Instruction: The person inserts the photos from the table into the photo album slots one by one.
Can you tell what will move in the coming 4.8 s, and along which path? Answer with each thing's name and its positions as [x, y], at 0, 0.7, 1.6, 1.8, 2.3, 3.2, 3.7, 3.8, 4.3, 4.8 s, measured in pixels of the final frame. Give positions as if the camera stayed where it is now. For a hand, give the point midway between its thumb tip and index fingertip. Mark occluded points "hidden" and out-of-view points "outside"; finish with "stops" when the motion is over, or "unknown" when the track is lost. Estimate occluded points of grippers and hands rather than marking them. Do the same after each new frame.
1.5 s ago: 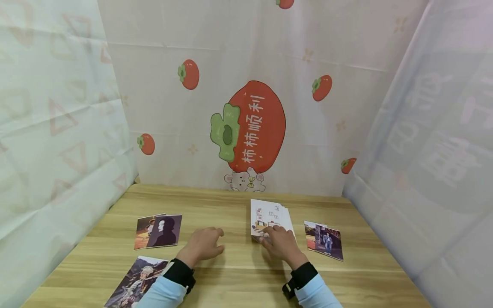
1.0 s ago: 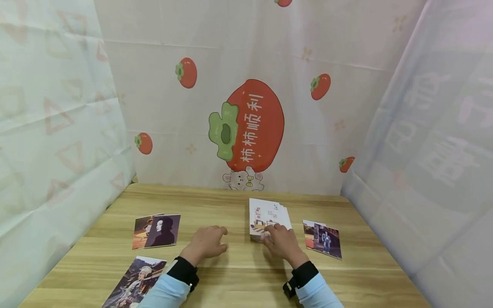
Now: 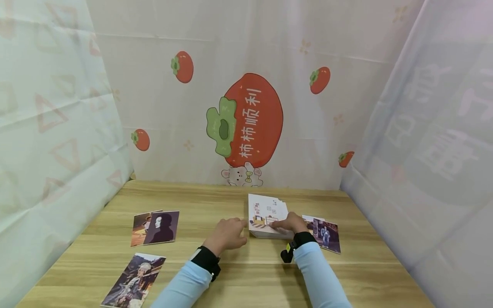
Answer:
white illustrated photo album: [268, 215] [268, 215] [267, 214] [267, 214] [261, 211] [248, 253] [249, 254] [249, 255] stops
left hand: [242, 233] [237, 236] [230, 235] [229, 234] [220, 233] [202, 266] [199, 267] [200, 269] [202, 286] [212, 277]
right hand: [276, 226] [274, 225] [274, 221] [274, 221] [269, 221] [261, 261] [262, 260] [264, 259] [262, 268] [264, 259]

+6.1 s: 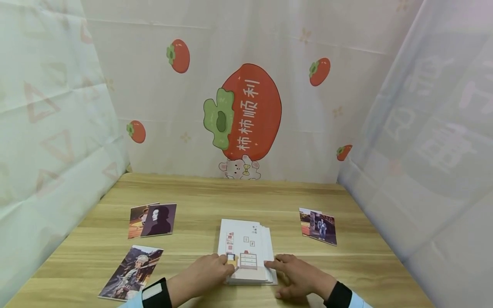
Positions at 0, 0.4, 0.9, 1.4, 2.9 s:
white illustrated photo album: [246, 252] [245, 251] [245, 249] [244, 249] [226, 253]
left hand: [223, 275] [226, 272] [238, 272] [238, 270] [173, 273]

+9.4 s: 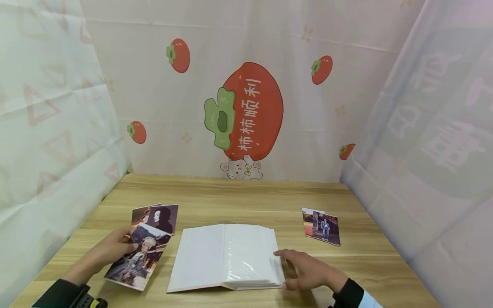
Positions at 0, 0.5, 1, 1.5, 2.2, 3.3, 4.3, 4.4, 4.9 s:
photo of person in silver headdress: [139, 256] [197, 232] [222, 230] [232, 237] [234, 241] [270, 226] [257, 201] [258, 200] [251, 205]
left hand: [133, 245] [182, 226] [209, 224] [220, 230] [223, 233] [228, 284] [236, 279] stops
right hand: [275, 271] [269, 261] [257, 228] [241, 218] [244, 222] [280, 213] [267, 196] [267, 197] [261, 201]

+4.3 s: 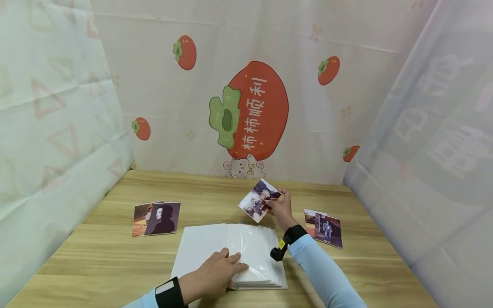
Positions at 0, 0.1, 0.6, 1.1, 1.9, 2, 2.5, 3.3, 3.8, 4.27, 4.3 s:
photo of person in silver headdress: [260, 201] [261, 200] [254, 204] [251, 209] [250, 209] [250, 210] [248, 215] [244, 231] [243, 241] [243, 248] [243, 249]
right hand: [270, 197] [270, 197] [264, 201] [258, 200] [255, 199] [255, 200] [252, 204] [248, 217] [246, 222] [245, 227] [244, 227]

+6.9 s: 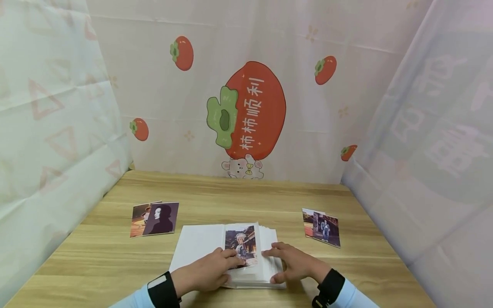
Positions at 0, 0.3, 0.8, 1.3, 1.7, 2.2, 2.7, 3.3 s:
left hand: [234, 272] [235, 264] [228, 259] [210, 252] [188, 262] [187, 270] [186, 269] [163, 230]

